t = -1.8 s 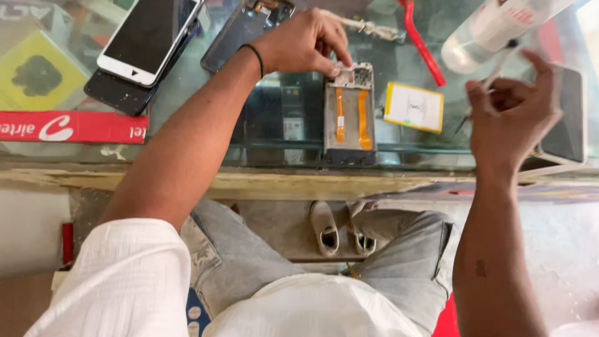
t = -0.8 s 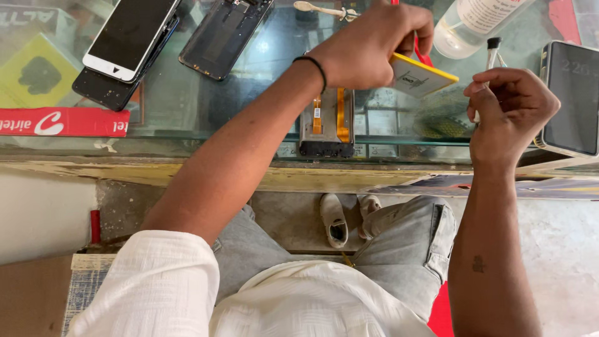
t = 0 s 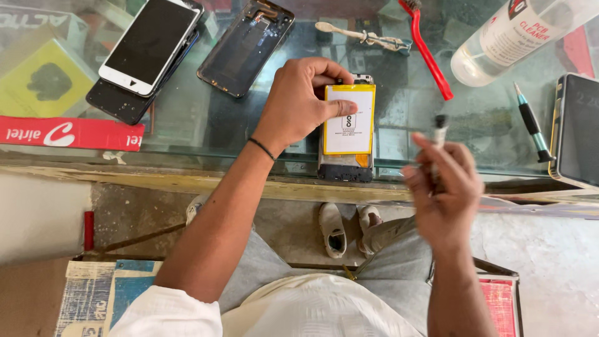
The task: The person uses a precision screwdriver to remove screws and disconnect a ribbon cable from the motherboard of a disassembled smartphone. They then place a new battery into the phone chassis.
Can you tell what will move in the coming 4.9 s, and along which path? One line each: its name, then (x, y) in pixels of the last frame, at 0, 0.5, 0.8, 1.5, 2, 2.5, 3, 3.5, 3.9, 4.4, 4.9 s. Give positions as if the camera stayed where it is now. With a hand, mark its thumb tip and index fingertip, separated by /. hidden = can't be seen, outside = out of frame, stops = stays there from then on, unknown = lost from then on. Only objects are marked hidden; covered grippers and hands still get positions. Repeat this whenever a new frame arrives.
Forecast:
white phone battery with yellow edges: (349, 120) (346, 137) (346, 142) (345, 150) stops
white precision screwdriver with black cap: (437, 154) (401, 164) (397, 168) (395, 173) (393, 173) stops
left hand: (355, 109)/(350, 85) (351, 122)/(344, 86) (337, 128)/(330, 87) (334, 131)/(329, 107) (334, 130)/(333, 107) (333, 132)/(331, 105) (334, 131)/(331, 104) (333, 131)/(331, 103) (333, 132)/(332, 114) (334, 130)/(333, 101) (334, 131)/(333, 102)
right hand: (405, 166)/(420, 134) (351, 192)/(379, 145) (353, 196)/(366, 158) (351, 198)/(364, 160) stops

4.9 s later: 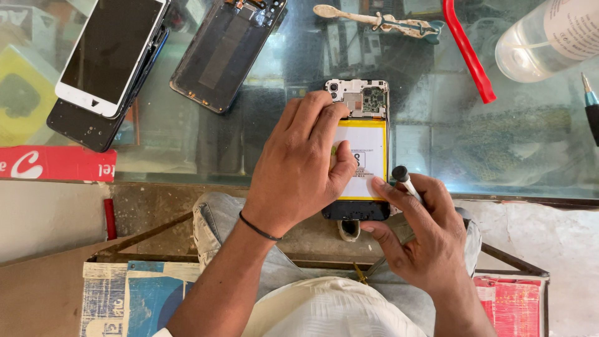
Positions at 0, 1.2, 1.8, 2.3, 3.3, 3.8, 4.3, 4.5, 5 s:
white phone battery with yellow edges: (358, 159) (360, 154) (367, 159) (347, 144) (375, 182) (360, 139) (360, 151) stops
white precision screwdriver with black cap: (414, 196) (422, 187) (432, 187) (439, 198) (434, 219) (440, 175) (440, 169) (441, 172) (445, 173)
left hand: (342, 145)/(340, 110) (343, 110)/(341, 113) (359, 120)/(354, 107) (306, 107)/(292, 58) (348, 194)/(336, 132) (343, 146)/(339, 86) (349, 162)/(339, 112) stops
right hand: (361, 224)/(379, 180) (364, 219)/(391, 171) (365, 219)/(403, 171) (373, 226)/(411, 180) (394, 224)/(412, 197) (363, 224)/(409, 142) (361, 217)/(400, 143) (363, 216)/(395, 150) (366, 219)/(383, 167)

